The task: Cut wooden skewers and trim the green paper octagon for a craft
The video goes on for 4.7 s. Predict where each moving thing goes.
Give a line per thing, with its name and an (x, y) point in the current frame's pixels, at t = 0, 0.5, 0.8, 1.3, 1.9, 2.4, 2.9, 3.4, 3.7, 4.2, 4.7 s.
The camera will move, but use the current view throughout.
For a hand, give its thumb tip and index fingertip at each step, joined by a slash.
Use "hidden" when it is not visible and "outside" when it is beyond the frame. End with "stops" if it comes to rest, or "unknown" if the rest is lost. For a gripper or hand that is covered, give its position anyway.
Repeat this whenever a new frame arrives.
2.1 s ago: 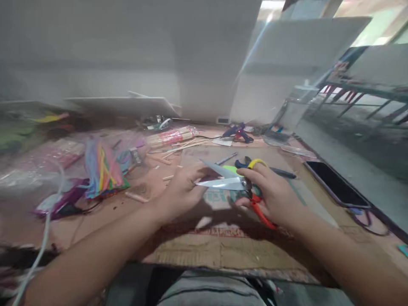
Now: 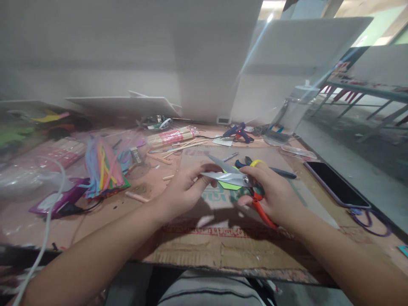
left hand: (214, 173)/(218, 182) (216, 175)/(219, 181) (216, 176)/(221, 179) (207, 179)/(219, 180) (205, 180)/(214, 184) (215, 176)/(216, 187) (208, 178)/(219, 177) (206, 185)/(217, 182) (207, 182)/(215, 186) (215, 172)/(219, 182) (208, 178)/(218, 179)

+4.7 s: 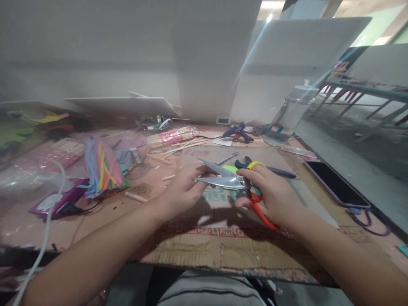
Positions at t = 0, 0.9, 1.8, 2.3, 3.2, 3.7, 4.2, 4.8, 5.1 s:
scissors with red and yellow handles: (244, 183) (247, 178) (245, 182) (243, 185) (243, 184) (243, 185) (242, 186) (242, 184) (255, 175)
short wooden skewer piece: (215, 173) (211, 170) (219, 175) hidden hidden (197, 179) (197, 179) (198, 178) (218, 172)
left hand: (208, 178)/(218, 178) (216, 173)/(221, 175) (206, 178)/(221, 175) (207, 178)/(219, 179) (208, 177)/(220, 177) (211, 179)/(220, 180) (210, 178)/(219, 181) (215, 173)/(217, 182) (218, 171)/(220, 175)
right hand: (235, 202)/(237, 176) (236, 192)/(241, 174) (235, 195)/(239, 174) (236, 194)/(236, 181) (233, 199)/(235, 178) (233, 202)/(234, 178) (231, 205)/(233, 178) (232, 196)/(235, 182) (241, 185)/(243, 167)

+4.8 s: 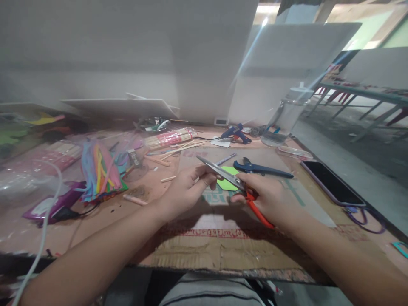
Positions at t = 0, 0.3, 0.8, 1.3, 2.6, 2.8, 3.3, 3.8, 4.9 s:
scissors with red and yellow handles: (241, 184) (251, 173) (238, 180) (240, 183) (259, 166) (270, 162) (290, 149) (286, 153) hidden
short wooden skewer piece: (197, 179) (217, 173) hidden hidden hidden hidden hidden hidden hidden
left hand: (214, 174)/(216, 183) (216, 172)/(219, 176) (212, 176)/(220, 175) (207, 179)/(220, 178) (193, 153)/(198, 150) (188, 153)/(191, 151) (206, 150)/(208, 143) (198, 162)/(196, 158) (225, 184)/(230, 168)
right hand: (231, 197)/(234, 183) (239, 185)/(242, 168) (233, 199)/(235, 175) (232, 200)/(234, 177) (247, 172)/(248, 161) (249, 169)/(254, 160) (251, 168)/(256, 160) (254, 166)/(255, 158) (243, 178)/(241, 173)

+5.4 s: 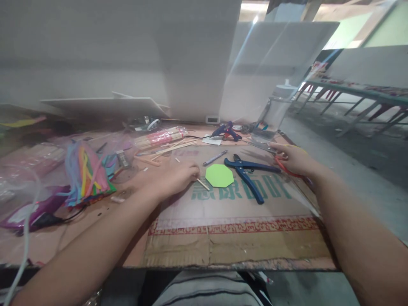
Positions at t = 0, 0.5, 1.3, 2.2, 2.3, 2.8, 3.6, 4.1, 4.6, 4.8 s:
blue cutting pliers: (240, 167) (240, 167) (241, 162) (226, 177) (227, 177) (229, 177) (231, 179) (246, 157) (245, 166) (245, 164)
thin wooden skewer: (203, 184) (208, 179) (207, 157) (206, 165) (205, 165) (206, 165) (204, 162) (203, 160) (175, 170) (175, 170)
left hand: (196, 177)/(199, 181) (195, 171)/(206, 168) (202, 162)/(211, 163) (203, 184)/(209, 190) (202, 185)/(208, 191) (204, 185)/(208, 193) (211, 186)/(213, 196) (200, 163)/(205, 168) unknown

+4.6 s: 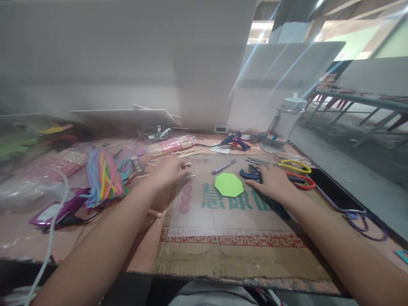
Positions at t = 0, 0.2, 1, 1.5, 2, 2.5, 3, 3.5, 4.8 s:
blue cutting pliers: (254, 175) (254, 174) (256, 175) (256, 175) (256, 175) (256, 175) (257, 177) (260, 164) (246, 178)
short wooden skewer piece: hidden (194, 170) (220, 169) (211, 169) (229, 188) (216, 169) (215, 167) (218, 170) (217, 172)
right hand: (246, 179)/(255, 169) (247, 174)/(252, 164) (262, 225)/(262, 232) (262, 164)/(261, 164) (233, 185)/(234, 195) (280, 206)/(274, 214) (260, 186)/(261, 173) (254, 175)/(259, 150) (246, 186)/(240, 168)

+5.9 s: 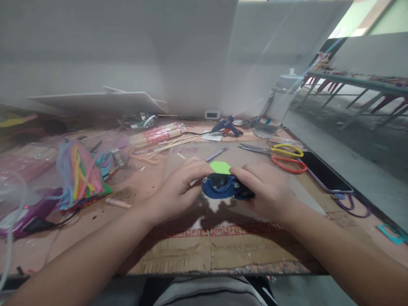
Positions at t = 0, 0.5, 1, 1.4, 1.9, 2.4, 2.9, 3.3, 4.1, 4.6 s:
blue cutting pliers: (227, 185) (249, 156) (245, 159) (245, 159) (245, 159) (245, 159) (245, 159) (247, 159) (224, 173) (223, 181)
short wooden skewer piece: hidden (213, 170) (216, 171) (220, 180) (219, 183) (220, 185) (208, 168) (213, 169) (213, 177) (204, 179)
left hand: (208, 178)/(215, 189) (212, 172)/(215, 172) (211, 173)/(214, 173) (214, 180)/(215, 180) (215, 181)/(217, 183) (215, 183)/(217, 185) (199, 172)/(217, 164) (206, 170)/(212, 171) (212, 176)/(215, 178) (212, 181)/(216, 183)
right hand: (230, 191)/(228, 174) (243, 164)/(248, 149) (233, 164)/(233, 174) (221, 176)/(224, 187) (221, 180)/(222, 193) (221, 182)/(222, 193) (252, 178)/(255, 154) (254, 168)/(255, 157) (236, 184)/(226, 167) (230, 192)/(226, 175)

